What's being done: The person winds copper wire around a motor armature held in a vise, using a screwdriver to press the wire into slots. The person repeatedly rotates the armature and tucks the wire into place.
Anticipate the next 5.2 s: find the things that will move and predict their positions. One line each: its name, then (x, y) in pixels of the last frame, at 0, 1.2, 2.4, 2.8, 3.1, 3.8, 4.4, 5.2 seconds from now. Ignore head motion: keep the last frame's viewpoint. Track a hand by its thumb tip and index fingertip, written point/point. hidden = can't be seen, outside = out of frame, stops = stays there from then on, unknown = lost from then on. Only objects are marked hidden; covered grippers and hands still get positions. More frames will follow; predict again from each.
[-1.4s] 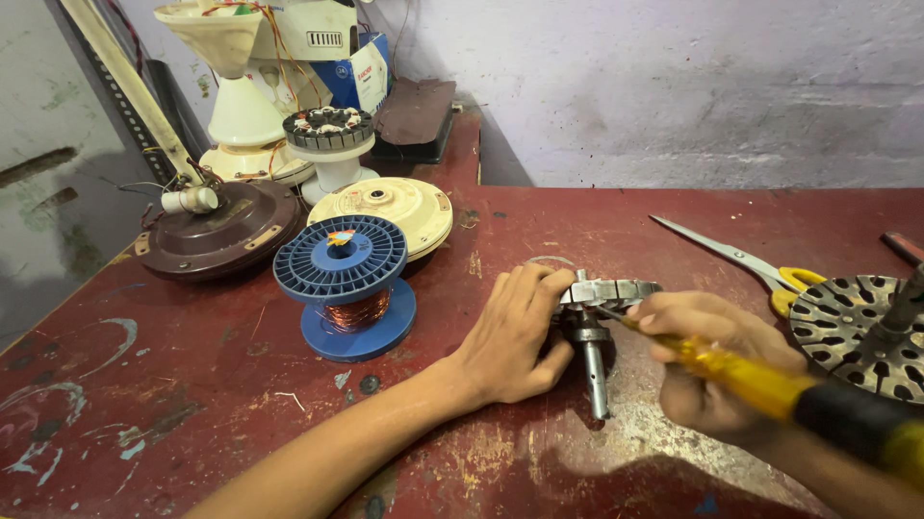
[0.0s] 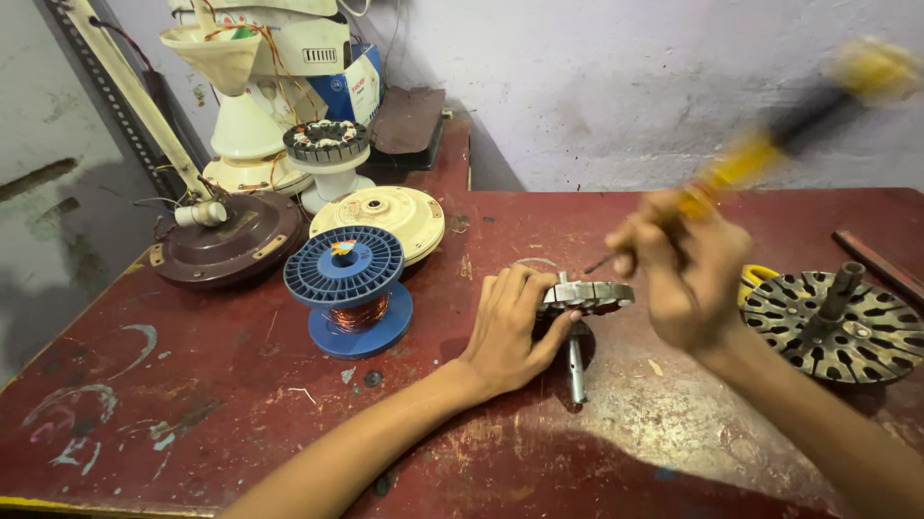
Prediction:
yellow screwdriver with black tape: (736, 166) (637, 139) (601, 177) (515, 202) (657, 112) (626, 252) (636, 255) (637, 237)
left hand: (575, 315)/(558, 280) (574, 311)/(563, 263) (570, 306)/(555, 282) (581, 306)/(563, 280) (573, 307)/(559, 283) (550, 322)/(555, 278) (543, 328)/(554, 279) (542, 327)/(555, 277)
right hand: (646, 218)/(630, 228) (577, 261)/(578, 256) (563, 271)/(554, 264) (565, 270)/(546, 250) (604, 212)/(596, 212) (664, 286)/(669, 283) (672, 302)/(680, 297) (550, 461)/(571, 457)

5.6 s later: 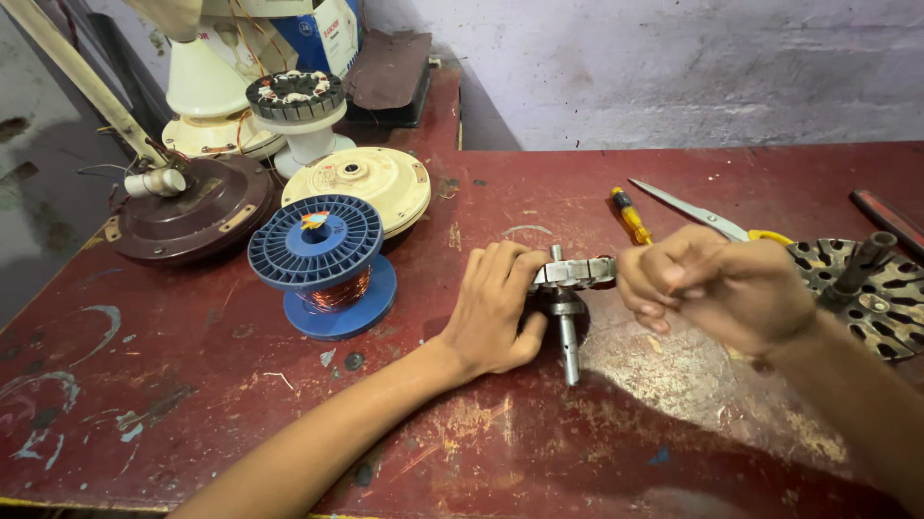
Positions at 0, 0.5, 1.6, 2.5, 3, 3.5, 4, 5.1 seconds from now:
silver motor armature with shaft: (569, 275) (570, 274) (573, 274) (569, 275) (564, 294) (564, 275) (552, 277) (575, 276)
thin copper wire strand: hidden hidden (435, 406) (359, 496) hidden hidden hidden (544, 344)
left hand: (534, 317)/(544, 261) (527, 309)/(544, 261) (559, 336)/(586, 293) (560, 310)/(556, 267) (544, 304)/(568, 252) (538, 295)/(557, 242) (519, 303)/(545, 256) (553, 298)/(562, 252)
right hand: (690, 274)/(710, 296) (794, 284)/(805, 297) (572, 166)/(583, 200) (574, 244)/(613, 264) (571, 290)/(612, 303) (590, 262)/(606, 260) (561, 297)/(586, 300) (554, 437)/(569, 437)

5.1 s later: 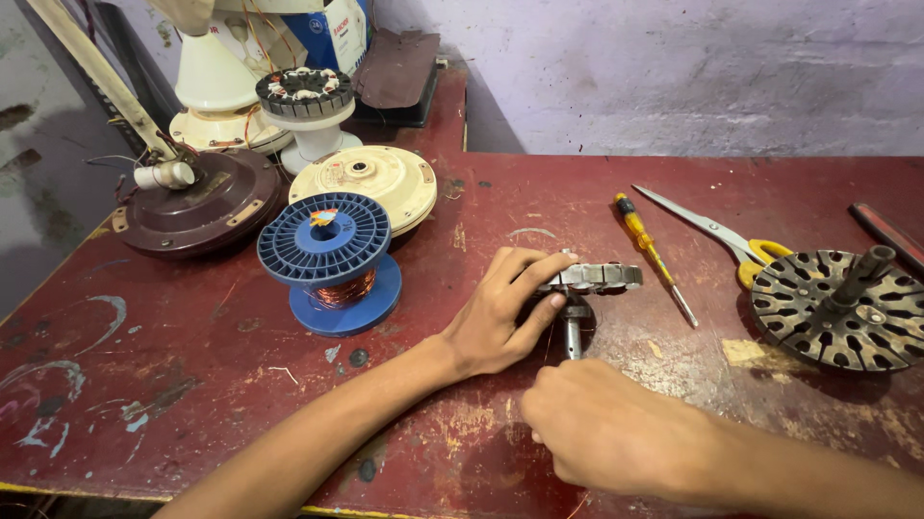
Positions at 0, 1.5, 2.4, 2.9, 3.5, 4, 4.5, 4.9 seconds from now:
thin copper wire strand: (549, 346) (559, 355) hidden hidden (448, 478) stops
left hand: (558, 301)/(569, 257) (560, 310)/(561, 259) (549, 306)/(554, 250) (561, 303)/(556, 264) stops
right hand: (555, 436)/(570, 437) (505, 504)/(526, 495) (584, 292)/(589, 261) (587, 296)/(585, 266) (578, 291)/(584, 267) (572, 298)/(585, 266) stops

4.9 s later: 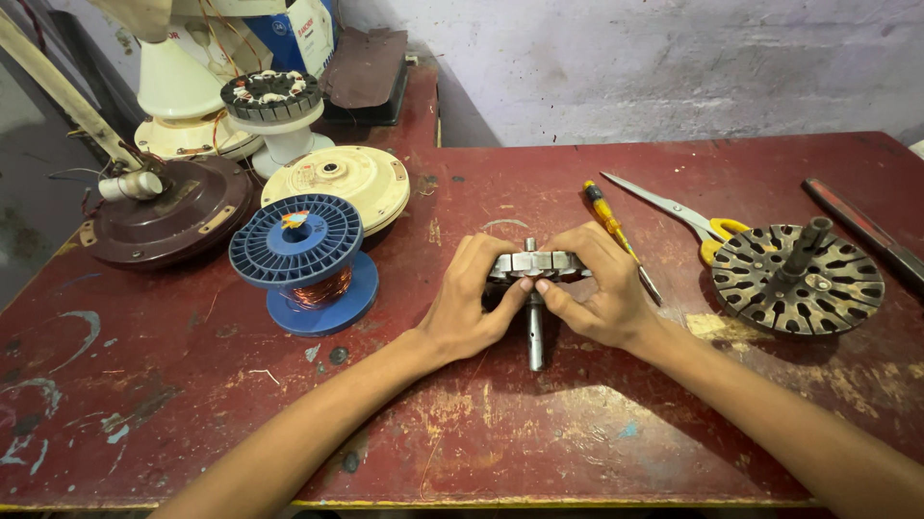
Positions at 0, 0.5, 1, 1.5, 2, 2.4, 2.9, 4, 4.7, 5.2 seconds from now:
thin copper wire strand: (429, 461) (429, 461) (429, 461) (429, 461) (430, 445) (431, 432) (432, 416) (403, 416) (394, 427) (411, 406)
left hand: (527, 281)/(517, 254) (520, 286)/(516, 256) (511, 288)/(514, 255) (499, 310)/(531, 284) (509, 329)/(527, 306) (508, 330)/(504, 312) (532, 327)/(509, 320) (544, 317)/(503, 335) (522, 334)/(566, 277) (522, 340)/(556, 257)
right hand: (541, 283)/(551, 254) (545, 284)/(551, 255) (548, 280)/(552, 255) (514, 451)/(529, 417) (511, 480)/(513, 467) (657, 226)/(672, 252) (663, 200)/(661, 220) (633, 196)/(590, 175) (599, 219)/(578, 186) (575, 245)/(561, 225)

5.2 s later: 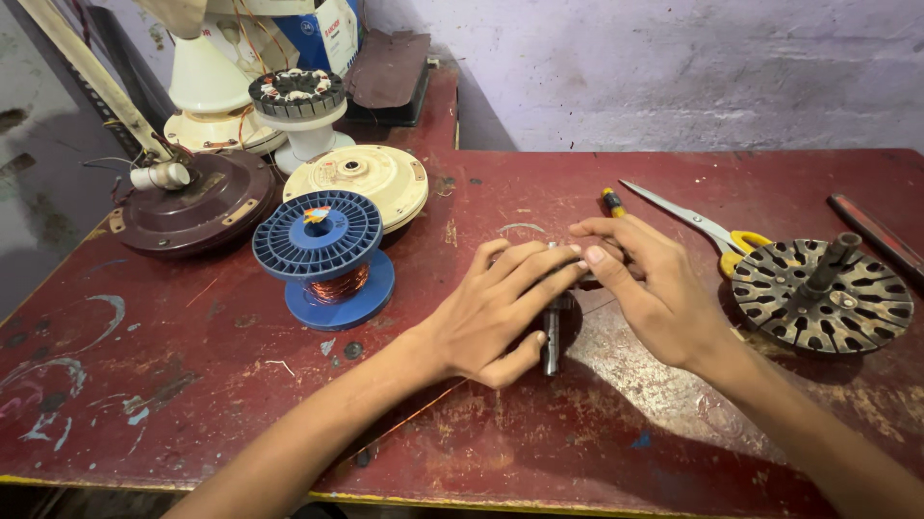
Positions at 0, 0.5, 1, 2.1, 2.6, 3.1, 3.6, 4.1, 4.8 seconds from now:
thin copper wire strand: (426, 407) hidden hidden hidden (520, 319) (512, 331) (509, 358) (518, 364) (524, 383)
left hand: (538, 346)/(576, 264) (515, 296)/(575, 254) (536, 301)/(569, 247) (510, 225)/(543, 231) (530, 238)/(536, 257) (534, 243)/(533, 247) (537, 244)/(538, 259) (541, 240)/(536, 263) (554, 291)/(540, 259)
right hand: (595, 253)/(581, 232) (600, 253)/(581, 231) (596, 265)/(578, 235) (549, 312)/(536, 284) (525, 360)/(526, 352) (514, 384)/(515, 378) (512, 447)/(507, 449) outside/(546, 518) outside/(529, 518)

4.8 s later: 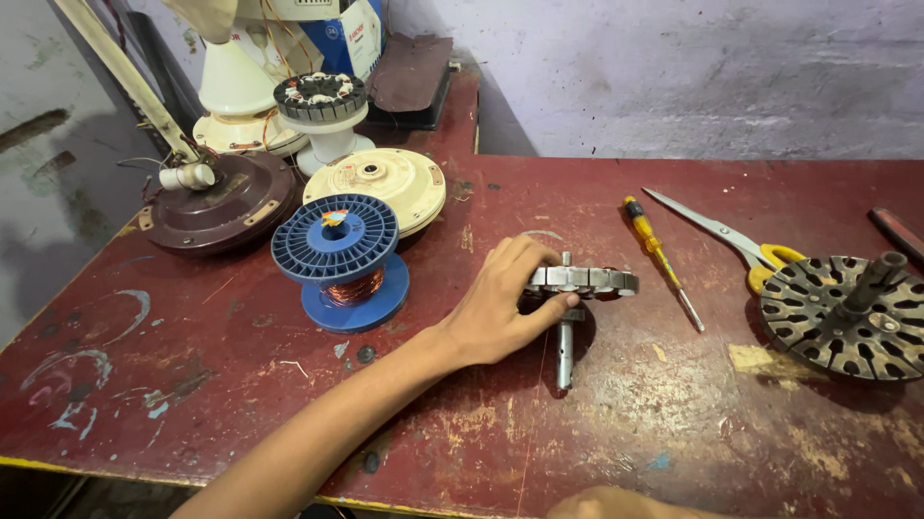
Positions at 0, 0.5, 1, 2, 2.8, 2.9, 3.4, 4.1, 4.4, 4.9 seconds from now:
yellow screwdriver with black tape: (660, 257) (660, 257) (655, 253) (834, 260) (730, 389) (701, 394) (548, 422) (650, 377) (713, 110) (671, 94)
thin copper wire strand: (537, 396) (545, 378) stops
left hand: (570, 303)/(557, 270) (567, 306)/(561, 260) (567, 304)/(563, 262) (566, 300)/(556, 271) (567, 302)/(563, 263) (566, 299)/(562, 263) (566, 301)/(567, 266) (572, 305)/(571, 264) stops
right hand: outside (655, 223)/(661, 234) (650, 277)/(695, 282) (706, 246)/(724, 240) (609, 317)/(615, 312) (608, 314)/(605, 311) (566, 338)/(562, 332) (612, 326)/(597, 316) (616, 204)/(616, 212) (625, 189)/(622, 191)

